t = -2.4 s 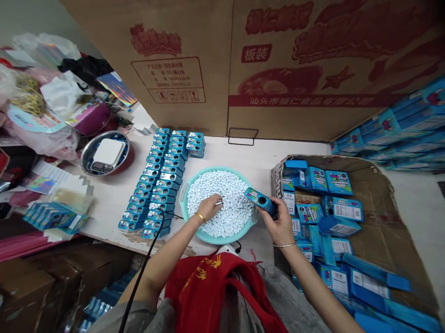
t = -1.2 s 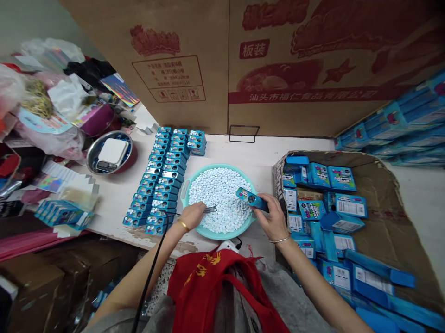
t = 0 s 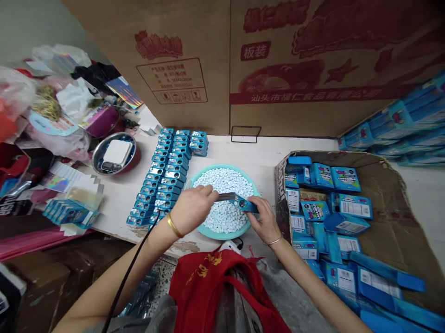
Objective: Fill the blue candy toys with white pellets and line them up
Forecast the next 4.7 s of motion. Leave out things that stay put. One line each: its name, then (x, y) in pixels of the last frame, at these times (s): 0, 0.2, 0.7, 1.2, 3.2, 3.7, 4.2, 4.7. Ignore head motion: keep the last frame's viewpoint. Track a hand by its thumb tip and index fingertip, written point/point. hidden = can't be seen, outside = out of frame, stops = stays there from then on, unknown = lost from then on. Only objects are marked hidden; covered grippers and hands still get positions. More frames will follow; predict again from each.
metal scoop: (226, 196) (208, 204) (222, 205) (231, 206) (199, 194) (215, 199) (226, 203) (208, 194)
blue candy toy: (245, 204) (253, 202) (258, 202) (240, 205) (196, 153) stops
blue candy toy: (315, 211) (315, 211) (315, 211) (315, 211) (287, 198) (265, 201) (243, 203) (249, 202)
left hand: (210, 201)/(212, 201) (201, 207)/(203, 205) (216, 209)/(217, 205) (218, 208)/(218, 210) (193, 199)/(196, 196) (218, 203)/(219, 198) (218, 208)/(221, 201) (196, 197)/(199, 197)
right hand: (248, 211)/(247, 200) (257, 209)/(256, 198) (259, 209)/(261, 198) (247, 214)/(245, 204) (292, 201)/(299, 192) (264, 210)/(271, 201) (248, 210)/(244, 199) (253, 209)/(252, 198)

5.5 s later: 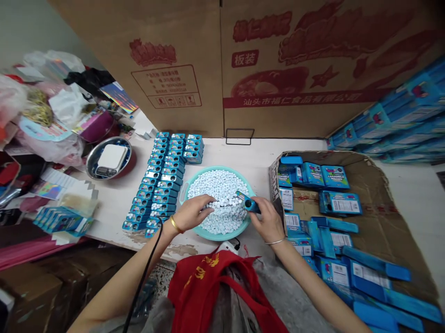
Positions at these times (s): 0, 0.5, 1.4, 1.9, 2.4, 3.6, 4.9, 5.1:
metal scoop: (221, 203) (228, 207) (218, 207) (233, 205) (219, 206) (236, 194) (195, 162) (190, 179)
blue candy toy: (248, 203) (237, 206) (253, 204) (238, 205) (259, 202) (232, 206) (190, 163) (192, 166)
left hand: (213, 210)/(216, 203) (217, 210)/(217, 211) (212, 213)/(214, 207) (222, 208)/(223, 208) (217, 211)/(218, 208) (222, 212)/(227, 189) (191, 170)/(188, 163) (190, 186)/(184, 182)
right hand: (252, 211)/(249, 199) (243, 214)/(239, 202) (254, 210)/(254, 199) (243, 214)/(239, 202) (260, 208)/(262, 197) (241, 215)/(238, 202) unknown

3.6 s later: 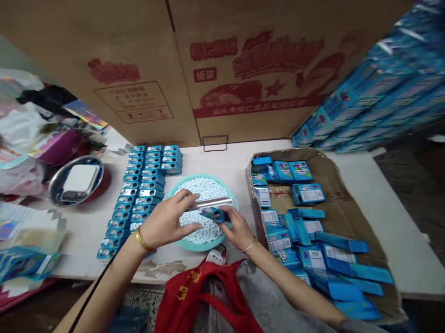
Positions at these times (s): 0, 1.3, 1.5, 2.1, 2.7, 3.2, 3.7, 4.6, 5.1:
metal scoop: (213, 203) (174, 175) (171, 193) (176, 201) (192, 214) (191, 260) (225, 216) (256, 224) (207, 228)
blue candy toy: (214, 215) (171, 176) stops
blue candy toy: hidden hidden (240, 219) (277, 215) (282, 213) (283, 225) (275, 224) (267, 227) (260, 216)
teal basket of white pellets: (200, 212) (200, 212) (200, 212) (203, 215) (226, 221) (230, 215) stops
open cardboard box of blue toys: (316, 229) (316, 229) (316, 229) (325, 220) (352, 219) stops
left hand: (201, 224)/(204, 200) (171, 183)/(168, 177) (171, 200)/(165, 197) (176, 211)/(170, 208) (195, 223)/(185, 213) (185, 278)/(182, 265) (225, 219)/(226, 215) (250, 232)/(251, 236) (205, 232)/(209, 231)

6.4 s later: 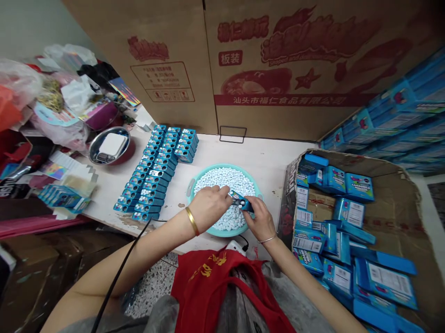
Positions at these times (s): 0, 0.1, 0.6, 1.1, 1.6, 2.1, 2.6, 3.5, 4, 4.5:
metal scoop: (234, 200) (232, 195) (225, 196) (225, 201) (234, 195) (223, 203) (227, 200) (235, 197) (204, 168) (180, 157)
blue candy toy: (242, 203) (243, 202) (258, 202) (247, 201) (243, 205) (261, 200) (246, 201) (232, 206) (213, 175) (182, 164)
left hand: (225, 201)/(224, 203) (217, 194)/(218, 195) (219, 201)/(224, 199) (215, 206)/(219, 201) (218, 198)/(219, 199) (222, 207)/(227, 203) (218, 205)/(222, 200) (229, 210)/(228, 200) (207, 181)/(202, 174) (180, 168)/(178, 162)
right hand: (246, 210)/(242, 198) (247, 209)/(244, 198) (257, 208)/(260, 198) (251, 210)/(248, 198) (247, 212)/(243, 199) (260, 206)/(264, 197) (250, 209)/(248, 198) (233, 213)/(236, 201) (306, 181)/(318, 183) (295, 189)/(312, 187)

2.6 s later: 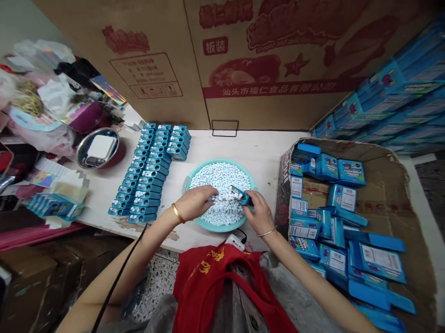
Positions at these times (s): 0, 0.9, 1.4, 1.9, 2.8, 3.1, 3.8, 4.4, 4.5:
metal scoop: (222, 197) (229, 193) (196, 166) (172, 156) (208, 208) (225, 202) (225, 196) (219, 197) (223, 199)
blue candy toy: (241, 196) (227, 202) (204, 174) (174, 164) (173, 159) stops
blue candy toy: (296, 186) (296, 186) (297, 182) (299, 180) (266, 200) (263, 203) (257, 201) (243, 199) (239, 200)
left hand: (212, 203)/(217, 197) (224, 206)/(223, 196) (200, 179)/(195, 173) (173, 167)/(170, 162) (201, 214)/(203, 213) (224, 205)/(226, 201) (225, 199)/(226, 194) (211, 204)/(213, 197) (212, 206)/(215, 199)
right hand: (245, 204)/(243, 193) (228, 209)/(231, 197) (299, 172)/(311, 172) (288, 180)/(305, 176) (279, 190)/(260, 187) (276, 197)/(266, 188) (264, 201)/(261, 196) (247, 208)/(247, 197) (245, 208)/(243, 198)

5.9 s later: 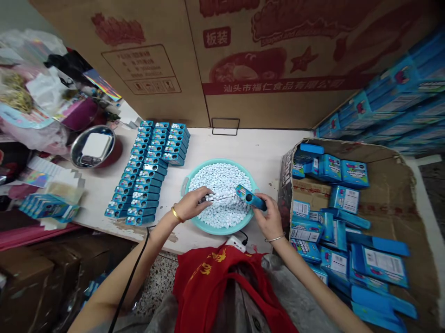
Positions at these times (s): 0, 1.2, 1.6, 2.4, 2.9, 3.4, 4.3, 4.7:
metal scoop: (218, 197) (219, 202) (226, 198) (219, 196) (221, 199) (231, 201) (186, 162) (176, 160)
blue candy toy: (250, 198) (257, 195) (246, 198) (256, 197) (249, 198) (236, 202) (184, 169) (176, 167)
blue candy toy: hidden hidden hidden hidden hidden hidden (298, 223) (324, 206)
left hand: (211, 203)/(213, 197) (221, 206)/(223, 201) (216, 205)/(219, 199) (218, 201)/(221, 198) (214, 205)/(217, 199) (214, 205)/(217, 210) (178, 174)/(178, 169) (176, 165)/(173, 163)
right hand: (255, 207)/(255, 197) (259, 205)/(263, 195) (254, 209)/(250, 197) (259, 207)/(262, 196) (256, 208)/(256, 197) (244, 211)/(242, 199) (298, 231)/(294, 219) (321, 215)/(336, 204)

